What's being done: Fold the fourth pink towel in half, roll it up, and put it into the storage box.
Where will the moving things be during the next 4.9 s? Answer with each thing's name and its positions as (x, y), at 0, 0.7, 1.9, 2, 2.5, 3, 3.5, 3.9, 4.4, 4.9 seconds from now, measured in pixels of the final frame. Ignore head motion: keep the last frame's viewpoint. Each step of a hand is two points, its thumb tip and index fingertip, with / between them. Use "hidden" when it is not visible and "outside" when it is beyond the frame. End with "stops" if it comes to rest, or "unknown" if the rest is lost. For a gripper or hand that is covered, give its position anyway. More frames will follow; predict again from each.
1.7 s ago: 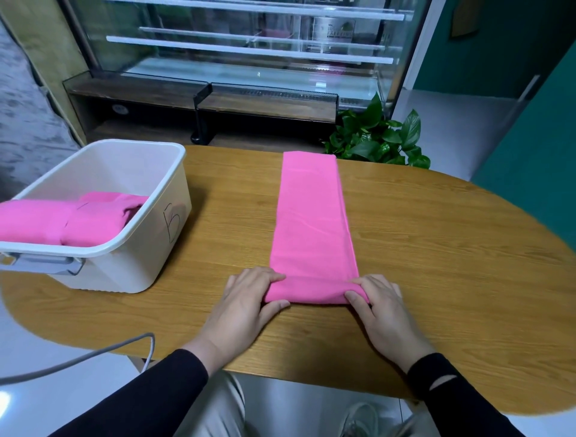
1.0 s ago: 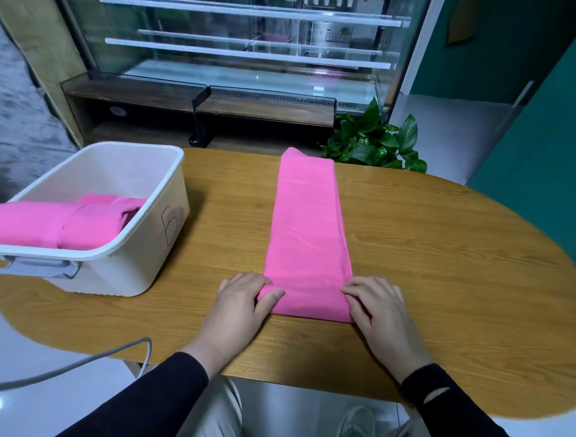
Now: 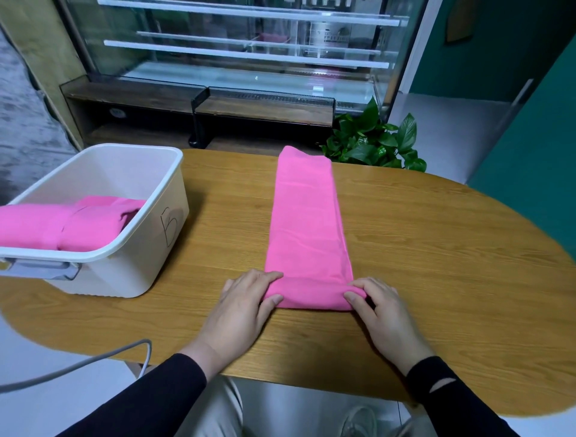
pink towel with loop: (307, 238) (305, 237) (303, 241) (303, 241) (302, 239) (304, 241) (304, 240) (301, 242) (299, 242) (300, 247)
left hand: (280, 293)/(282, 272) (288, 301)/(277, 276) (277, 286)/(274, 280) (271, 282)/(275, 275) (281, 292)/(277, 269) (288, 304)/(277, 270) (278, 286)/(273, 272) (279, 290)/(278, 270) (273, 284)/(276, 272) (286, 297)/(272, 271)
right hand: (347, 293)/(342, 292) (336, 304)/(335, 274) (342, 295)/(336, 283) (345, 290)/(336, 286) (332, 296)/(330, 278) (328, 305)/(330, 282) (342, 291)/(338, 274) (345, 285)/(335, 271) (332, 307)/(330, 270) (337, 293)/(332, 272)

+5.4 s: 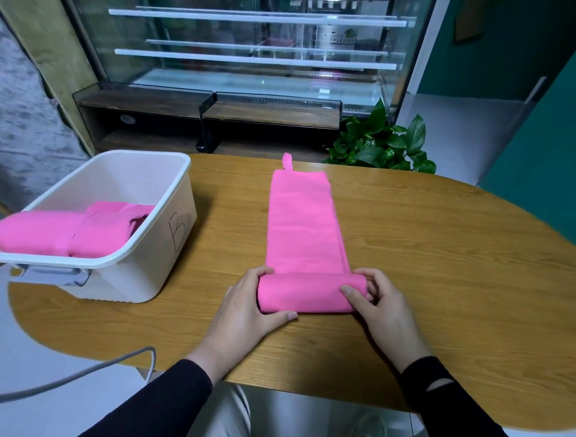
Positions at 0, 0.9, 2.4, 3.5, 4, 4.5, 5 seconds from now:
pink towel with loop: (306, 250) (299, 252) (305, 252) (303, 236) (305, 238) (304, 238) (305, 246)
left hand: (298, 319)/(275, 269) (269, 279)/(269, 273) (280, 280)/(276, 266) (307, 267)/(293, 269) (294, 248)/(286, 258) (276, 249)/(277, 264) (283, 269)/(279, 259)
right hand: (346, 287)/(350, 273) (333, 312)/(337, 276) (321, 312)/(325, 278) (320, 261)/(318, 276) (317, 246)/(326, 268) (311, 273)/(317, 254) (301, 298)/(313, 269)

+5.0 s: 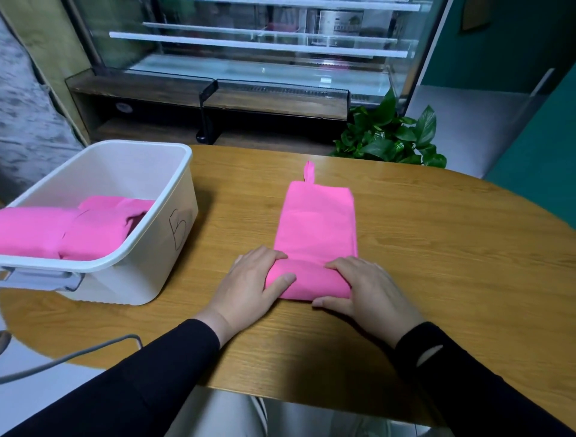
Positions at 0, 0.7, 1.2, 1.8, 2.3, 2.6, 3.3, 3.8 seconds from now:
pink towel with loop: (316, 245) (314, 248) (315, 255) (313, 252) (311, 257) (313, 257) (308, 251) (310, 258)
left hand: (292, 270)/(287, 259) (296, 270)/(292, 254) (281, 261)/(288, 268) (286, 262)/(289, 259) (280, 262)/(284, 263) (274, 259)/(283, 258) (280, 252)/(280, 255) (285, 259)/(283, 256)
right hand: (313, 302)/(323, 270) (322, 280)/(332, 276) (338, 287)/(335, 271) (330, 283)/(332, 259) (319, 302)/(320, 268) (316, 291)/(330, 270) (309, 294)/(323, 252) (311, 296)/(318, 265)

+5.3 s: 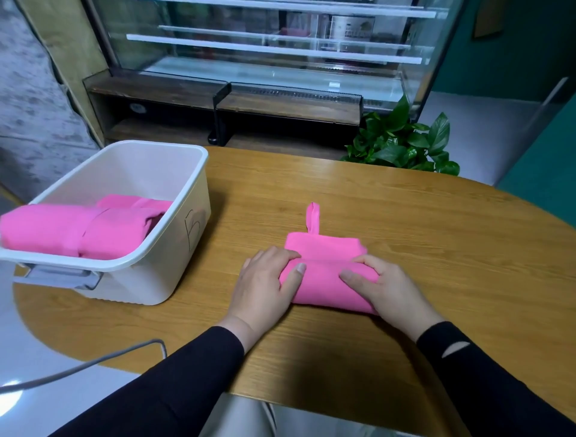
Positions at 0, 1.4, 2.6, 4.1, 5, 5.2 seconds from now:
pink towel with loop: (328, 274) (320, 282) (308, 261) (389, 287) (351, 286) (339, 291)
left hand: (300, 263)/(299, 258) (308, 266)/(299, 261) (316, 257)/(296, 242) (332, 256)/(318, 272) (339, 271)/(343, 239) (339, 300)/(349, 244)
right hand: (342, 272)/(340, 269) (337, 263)/(340, 273) (303, 289)/(311, 253) (368, 262)/(376, 222) (326, 303)/(340, 238) (326, 324)/(323, 256)

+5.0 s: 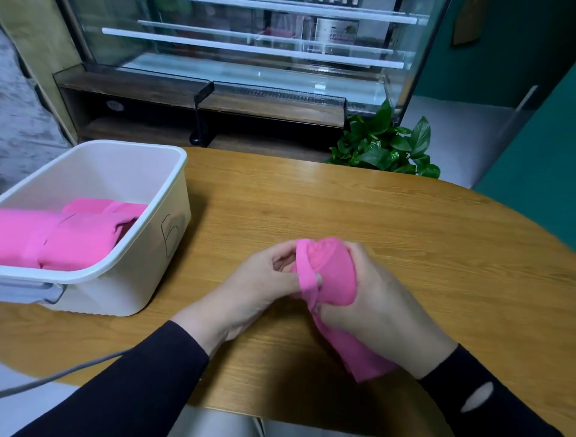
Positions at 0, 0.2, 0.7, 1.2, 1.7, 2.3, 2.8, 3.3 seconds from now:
pink towel with loop: (335, 293) (323, 298) (315, 303) (310, 304) (301, 294) (134, 139) (101, 198) (112, 201)
left hand: (322, 279)/(326, 245) (322, 308)/(332, 250) (305, 330)/(317, 277) (287, 328)/(308, 275) (279, 306)/(270, 251) (232, 261)/(232, 251) (230, 257)/(228, 260) (231, 258)/(232, 251)
right hand: (308, 313)/(323, 245) (309, 334)/(305, 263) (331, 338)/(323, 293) (318, 335)/(321, 287) (331, 335)/(313, 273) (146, 178)/(156, 105) (109, 209)/(119, 167) (173, 166)/(187, 190)

